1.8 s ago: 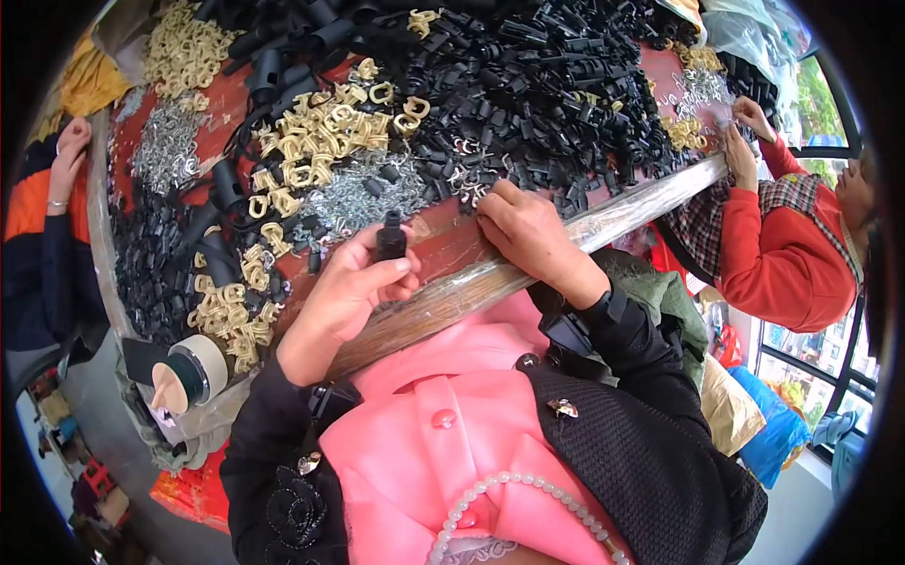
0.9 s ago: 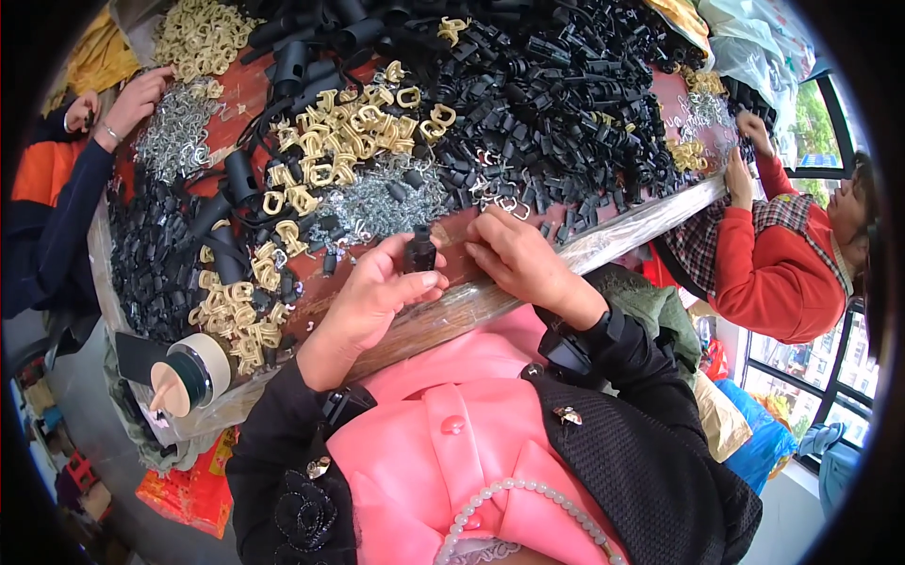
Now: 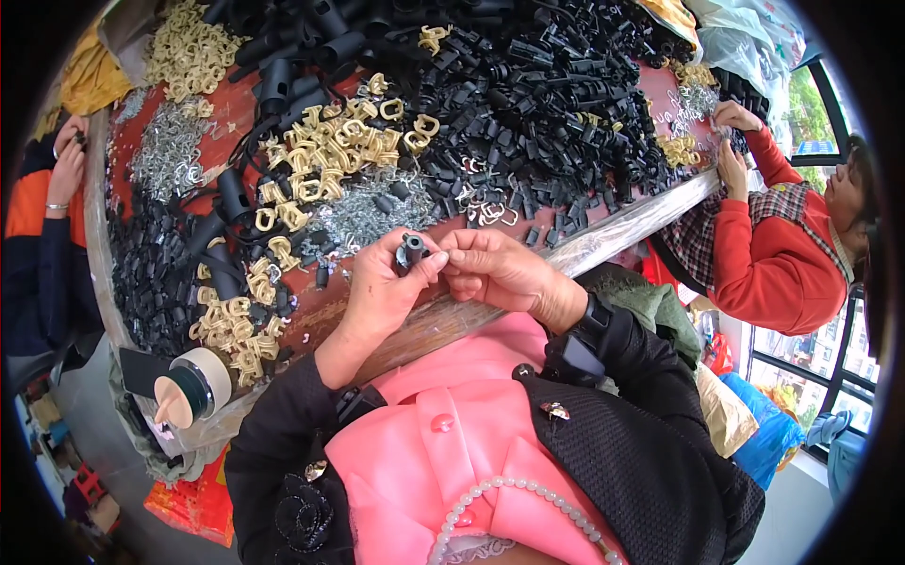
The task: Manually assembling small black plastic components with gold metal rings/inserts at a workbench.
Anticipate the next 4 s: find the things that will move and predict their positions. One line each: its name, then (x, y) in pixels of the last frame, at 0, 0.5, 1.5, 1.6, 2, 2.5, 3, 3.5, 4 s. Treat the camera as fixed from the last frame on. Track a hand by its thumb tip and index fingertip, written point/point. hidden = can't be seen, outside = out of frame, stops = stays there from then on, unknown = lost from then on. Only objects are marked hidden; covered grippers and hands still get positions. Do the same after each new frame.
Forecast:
black plastic core with stem: (410, 251) (412, 245) (454, 246) (455, 247) (458, 249) (441, 236) (443, 232) (446, 231) (437, 224)
small silver metal hook: hidden hidden hidden hidden hidden (466, 188) (487, 197) (466, 250) (455, 239)
left hand: (444, 255)/(437, 254) (445, 250)/(439, 251) (433, 253)/(448, 239) (434, 253)/(449, 239) (448, 267)/(461, 258) (428, 248)/(440, 237) (427, 247)/(439, 236) (430, 246)/(443, 231) (422, 243)/(437, 224)
right hand: (455, 247)/(447, 262) (457, 244)/(449, 258) (463, 267)/(463, 258) (462, 270)/(465, 261) (466, 271)/(464, 263) (471, 196)/(468, 180) (493, 192)/(494, 198) (464, 240)/(467, 247) (467, 257)/(469, 233)

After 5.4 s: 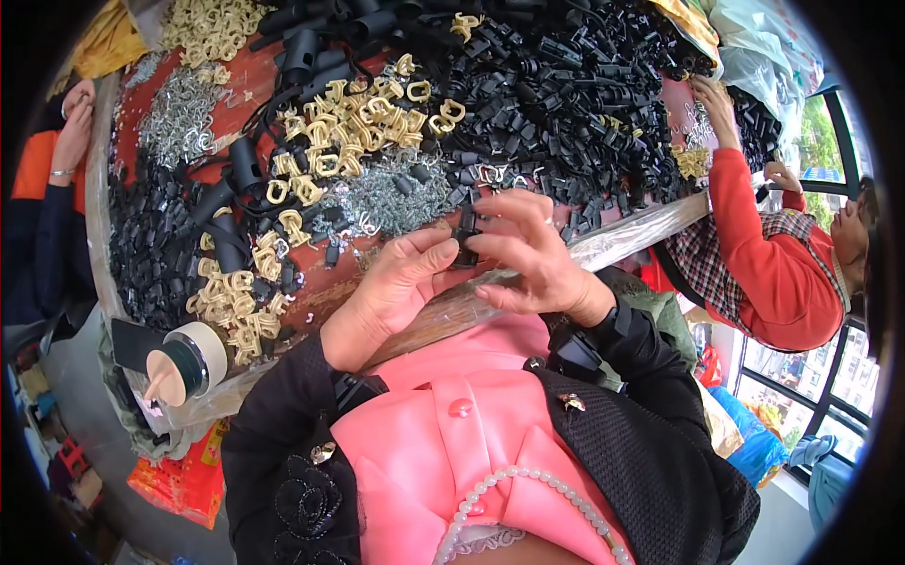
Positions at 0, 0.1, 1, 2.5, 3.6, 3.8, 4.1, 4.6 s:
black plastic core with stem: (465, 236) (462, 228) (445, 240) (479, 242) (457, 237) (460, 237) (468, 237) (456, 241)
small silver metal hook: hidden hidden hidden (479, 259) (458, 247) (463, 246) (470, 246) (457, 250)
left hand: (447, 241)/(466, 228) (448, 238)/(466, 227) (430, 252)/(438, 231) (459, 251)/(474, 240) (446, 254)/(457, 235) (446, 254)/(460, 236) (457, 252)/(472, 229) (442, 260)/(456, 234)
right hand: (483, 286)/(483, 242) (486, 275)/(493, 235) (476, 255)/(476, 253) (494, 264)/(498, 252) (557, 169)/(560, 154) (610, 150)/(617, 139) (528, 179)/(527, 148) (493, 152)/(489, 129)

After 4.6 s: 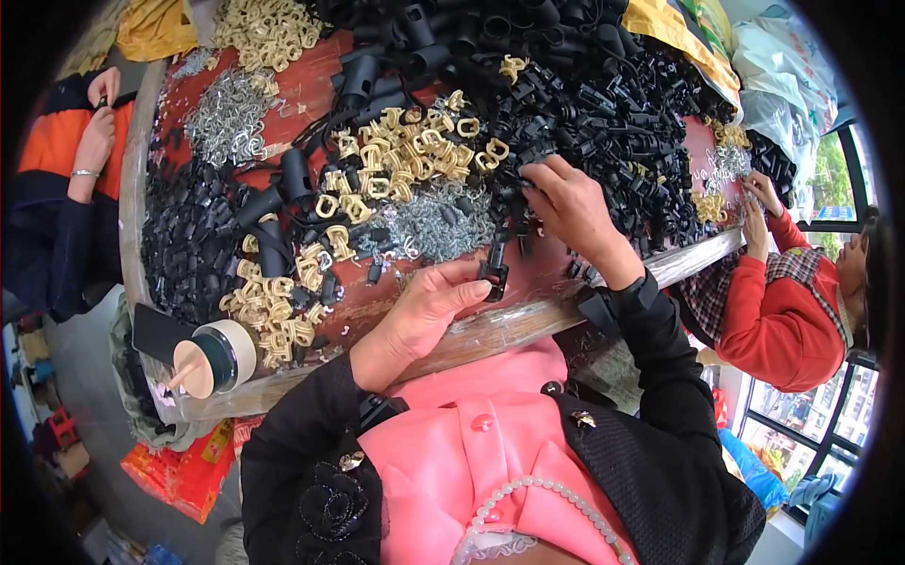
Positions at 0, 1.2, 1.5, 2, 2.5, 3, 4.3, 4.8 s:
black plastic core with stem: (493, 273) (474, 259) (490, 270) (493, 269) (479, 275) (479, 274) (510, 248) (499, 253)
gold U-shaped clip: hidden (513, 197) (511, 268) (496, 283) (478, 286) (478, 284) hidden hidden
small silver metal hook: (493, 281) (478, 270) hidden hidden hidden hidden hidden hidden
left hand: (480, 288)/(493, 266) (459, 272)/(471, 261) (472, 282)/(489, 272) (476, 281)/(490, 272) (473, 288)/(484, 283) (472, 284)/(482, 277) (493, 266)/(494, 256) (500, 282)/(513, 277)
right hand: (531, 192)/(529, 171) (525, 195)/(527, 192) (527, 263)/(519, 270) (513, 278)/(504, 280) (530, 276)/(536, 260) (530, 285)/(533, 269) (529, 274)/(532, 260) (521, 302)/(528, 275)

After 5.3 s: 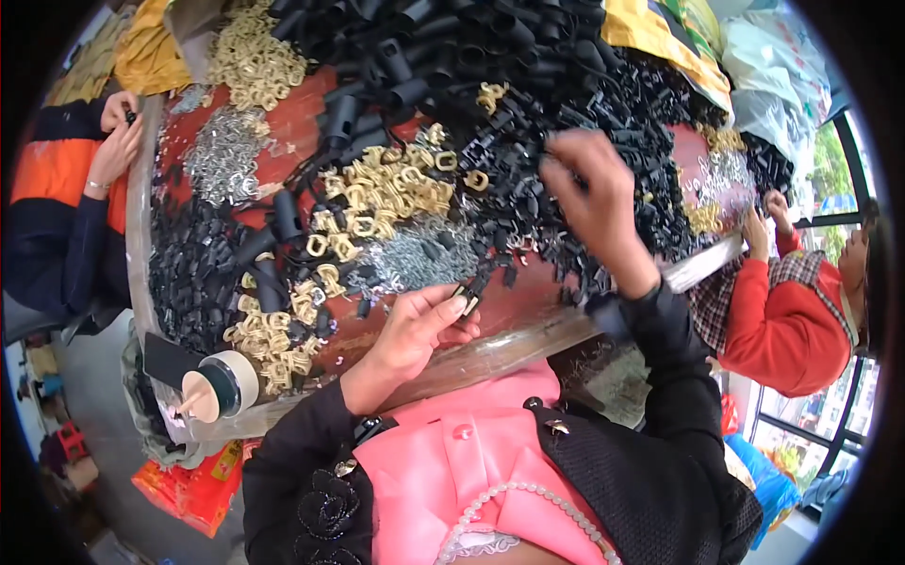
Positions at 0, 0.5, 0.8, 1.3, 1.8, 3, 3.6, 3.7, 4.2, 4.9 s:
black plastic core with stem: (471, 292) (440, 292) (458, 299) (462, 327) (450, 323) (443, 316) hidden hidden hidden hidden
gold U-shaped clip: (465, 299) (436, 300) (445, 303) (456, 327) (450, 319) (439, 318) hidden hidden hidden hidden
black tube handle with strap: hidden (539, 38) (583, 225) (516, 315) (488, 327) (473, 328) (478, 329) (478, 333) (456, 372) (554, 277)
black tube handle with strap: hidden hidden (526, 201) hidden hidden (504, 276) stops
left hand: (455, 301)/(472, 298) (429, 300)/(438, 285) (436, 302)/(447, 285) (456, 328)/(462, 311) (455, 324)/(456, 308) (461, 337)/(432, 260) (454, 325)/(430, 271) (454, 326)/(429, 272) (438, 302)/(463, 241) (489, 314)/(488, 253)
right hand: (550, 168)/(554, 141) (524, 48)/(544, 36) (584, 249)/(573, 219) (526, 323)/(508, 295) (505, 313)/(486, 307) (501, 364)/(431, 292) (485, 335)/(452, 309) (486, 337)/(454, 312) (455, 420)/(426, 364) (598, 216)/(535, 228)

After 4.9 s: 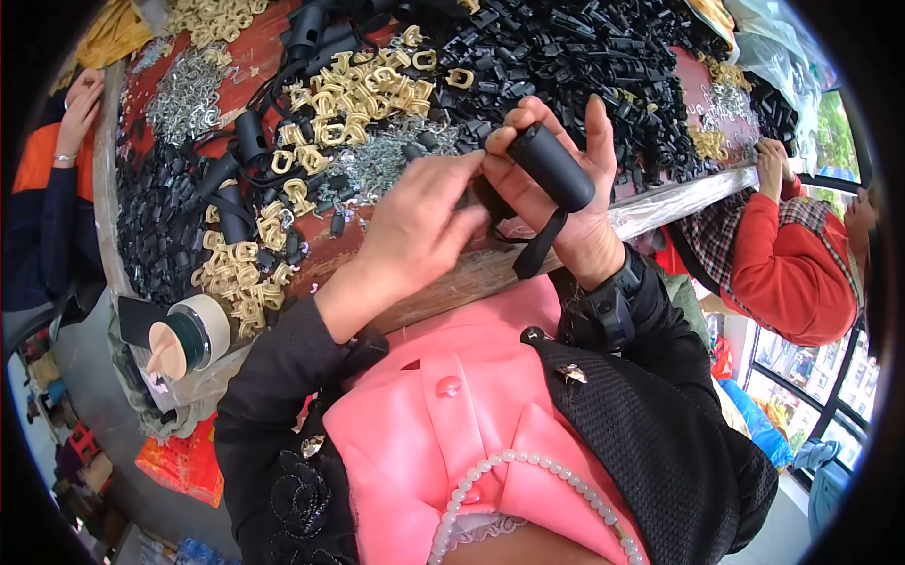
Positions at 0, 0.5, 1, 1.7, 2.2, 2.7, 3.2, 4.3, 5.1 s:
black tube handle with strap: (552, 168) (713, 298) hidden hidden hidden hidden hidden hidden hidden
black tube handle with strap: (493, 196) (505, 195) (514, 193) (512, 2) (489, 41) stops
left hand: (478, 217)/(473, 147) (500, 232)/(526, 187) (500, 220)/(527, 197) (475, 220)/(494, 163) (453, 200)/(468, 167) (478, 229)/(498, 178) (475, 216)/(486, 171) (447, 68)/(445, 45) (405, 197)/(404, 163)
right hand: (598, 102)/(526, 111) (752, 286)/(714, 265) (641, 268)/(641, 239) (552, 94)/(548, 62) (561, 158)/(567, 151) (520, 153)/(523, 140) (525, 170)/(527, 155) (516, 165)/(516, 155) (483, 172)/(479, 165)

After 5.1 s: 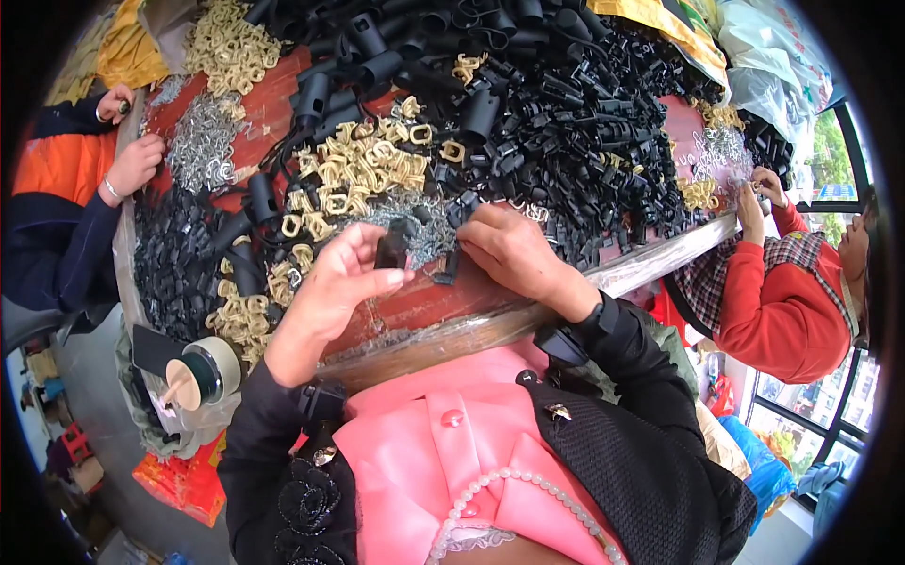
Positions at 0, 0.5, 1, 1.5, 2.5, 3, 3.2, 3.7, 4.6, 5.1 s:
black plastic core with stem: (392, 250) (395, 292) (417, 262) (412, 265) (452, 272) (442, 271) (436, 269) (423, 269) (421, 263) (418, 259)
left hand: (399, 270)/(400, 238) (416, 307)/(414, 285) (436, 266)/(432, 260) (440, 268)/(435, 271) (440, 282)/(461, 271) (426, 281)/(447, 270) (417, 282)/(434, 272) (404, 275)/(422, 265) (397, 270)/(410, 254) (396, 264)/(417, 259)
right hand: (473, 243)/(469, 236) (466, 235)/(468, 228) (445, 264)/(445, 273) (448, 274)/(445, 283) (459, 295)/(458, 288) (458, 274)/(459, 268) (464, 236)/(457, 224) (455, 245)/(453, 233) (441, 266)/(444, 273) (454, 280)/(451, 272)

